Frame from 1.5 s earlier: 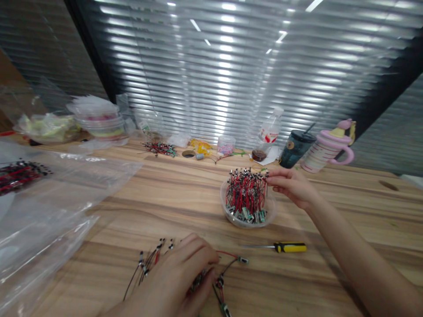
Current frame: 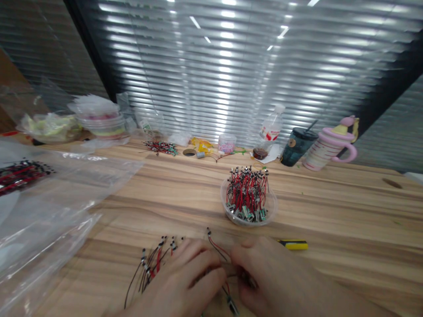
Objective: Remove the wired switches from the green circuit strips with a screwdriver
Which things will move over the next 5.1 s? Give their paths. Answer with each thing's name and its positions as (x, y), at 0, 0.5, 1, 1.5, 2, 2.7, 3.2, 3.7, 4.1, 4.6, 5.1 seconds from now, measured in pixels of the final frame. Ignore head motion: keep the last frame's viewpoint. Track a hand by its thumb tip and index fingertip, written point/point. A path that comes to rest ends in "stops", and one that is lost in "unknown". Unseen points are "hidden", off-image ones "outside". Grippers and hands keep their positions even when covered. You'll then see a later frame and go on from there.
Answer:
red and black wired switch: (223, 253) (237, 196) (199, 235) (211, 247) (264, 195) (259, 196) (259, 202) hidden hidden hidden hidden
red and black wired switch: hidden hidden hidden hidden hidden hidden hidden (210, 268) (222, 260) (221, 264) (214, 257)
tangled bunch of wired switches: (175, 272) (176, 273) (184, 290) (184, 290) (184, 290) (184, 290) (193, 288) (190, 292) (197, 293) stops
left hand: (210, 279)/(229, 286) (207, 278)/(223, 275) (216, 241)/(213, 259) (209, 286)/(220, 255) (215, 291)/(222, 269) (222, 294)/(222, 277) (203, 272)/(208, 282) (184, 268)/(189, 278) (197, 275)/(201, 281) (209, 265)/(211, 282) (211, 253)/(209, 266)
right hand: (239, 276)/(240, 280) (256, 231)/(250, 230) (219, 266)/(210, 262) (228, 273)/(224, 275) (267, 199)/(264, 194) (261, 200)/(252, 200) (257, 205)/(258, 212) (229, 301)/(218, 290) (246, 272)/(237, 271) (231, 275)/(229, 272) (226, 273)/(214, 260)

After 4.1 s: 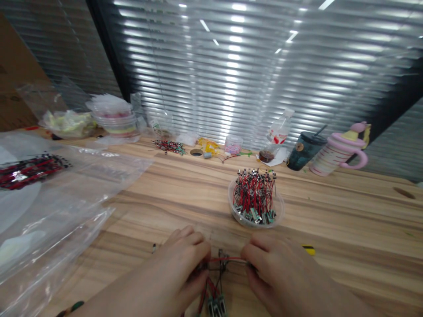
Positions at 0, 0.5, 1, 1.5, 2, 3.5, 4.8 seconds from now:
red and black wired switch: (228, 259) (228, 263) (220, 256) (222, 259) (219, 263) (225, 234) (223, 243)
left hand: (204, 272)/(207, 278) (217, 263)/(218, 279) (219, 251)/(216, 263) (220, 274)/(220, 259) (222, 270)/(222, 260) (213, 229)/(205, 232) (217, 235)/(212, 245)
right hand: (252, 272)/(242, 272) (237, 274)/(235, 272) (232, 272)/(219, 258) (221, 264)/(217, 247) (227, 264)/(215, 253) (260, 241)/(239, 242) (243, 260)/(240, 262)

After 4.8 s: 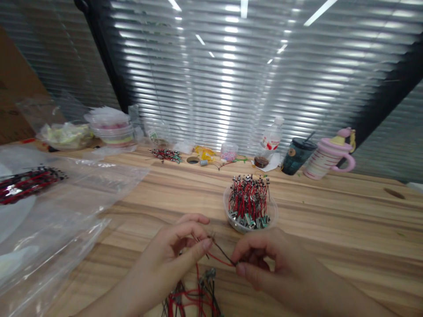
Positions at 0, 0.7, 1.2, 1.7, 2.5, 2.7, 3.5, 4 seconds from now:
red and black wired switch: (219, 251) (215, 251) (212, 251) (219, 253) (223, 255) (259, 207) (260, 211) hidden
tangled bunch of wired switches: (189, 295) (189, 295) (189, 295) (189, 295) (189, 295) (189, 295) (201, 292) (200, 299)
left hand: (212, 243)/(208, 253) (207, 238)/(205, 253) (203, 252)/(211, 243) (210, 254)/(220, 251) (209, 253)/(222, 233) (194, 240)/(202, 210) (193, 278)/(210, 276) (202, 295)/(217, 287)
right hand: (238, 267)/(236, 270) (234, 265)/(226, 256) (235, 247)/(225, 243) (231, 251)/(225, 255) (235, 276)/(230, 277) (259, 223)/(258, 219) (263, 216)/(264, 222) outside

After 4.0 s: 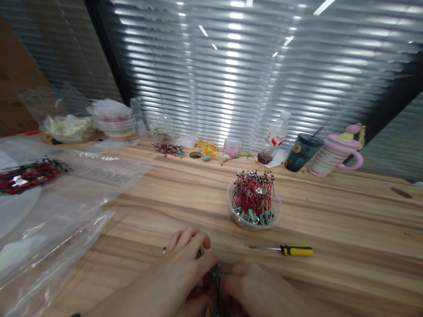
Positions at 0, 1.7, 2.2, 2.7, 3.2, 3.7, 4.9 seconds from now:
red and black wired switch: hidden (223, 249) (215, 256) (220, 258) (220, 276) (268, 200) hidden
tangled bunch of wired switches: (204, 291) (191, 292) (186, 290) (186, 290) (186, 290) (186, 290) (197, 296)
left hand: (205, 287)/(220, 280) (191, 265)/(195, 270) unknown
right hand: outside/(233, 312) (256, 251)/(249, 256) (251, 257)/(243, 261) (251, 263)/(241, 265) (250, 288)/(239, 290) (272, 204)/(272, 210) (217, 306)/(216, 300)

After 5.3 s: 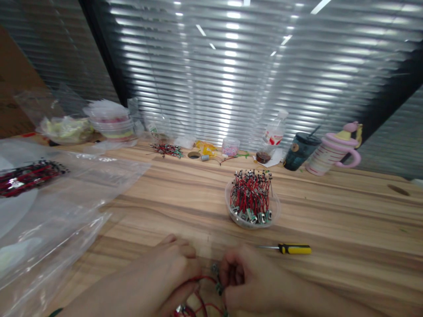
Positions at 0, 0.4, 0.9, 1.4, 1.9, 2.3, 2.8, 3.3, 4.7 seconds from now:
red and black wired switch: (209, 279) (213, 247) (280, 194) (269, 196) (268, 204) hidden hidden hidden hidden
red and black wired switch: hidden hidden (219, 285) (219, 285) (219, 285) (219, 285) (217, 284) (215, 279) (216, 247)
tangled bunch of wired switches: (188, 306) (183, 283) (183, 283) (183, 283) (183, 283) (186, 291) (193, 293) hidden (183, 290)
left hand: (197, 284)/(201, 295) (202, 250)/(206, 247) (204, 223)/(204, 216) (208, 237)/(208, 232) (209, 237)/(209, 234) (195, 295)/(216, 281) (206, 292)/(211, 303) unknown
right hand: (226, 300)/(220, 294) (220, 282)/(216, 266) (285, 212)/(283, 202) (272, 208)/(264, 201) (271, 208)/(264, 215) (250, 266)/(250, 267) (229, 315)/(221, 313) (238, 291)/(225, 287) (242, 263)/(226, 261)

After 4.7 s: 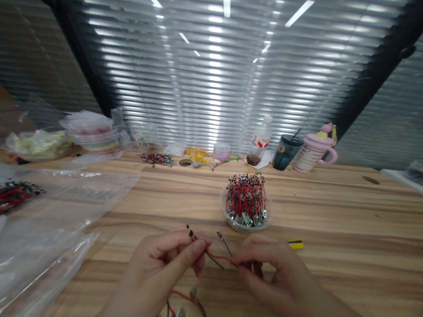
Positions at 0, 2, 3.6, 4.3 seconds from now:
red and black wired switch: hidden (208, 305) (212, 287) (218, 268)
tangled bunch of wired switches: (185, 305) outside (197, 308) (203, 295)
left hand: (205, 239)/(208, 258) (190, 300)/(209, 288) (195, 287)/(202, 299) (210, 306)/(217, 280)
right hand: (242, 267)/(226, 268) (250, 244)/(241, 232) (226, 308)/(225, 287) (242, 275)/(229, 272)

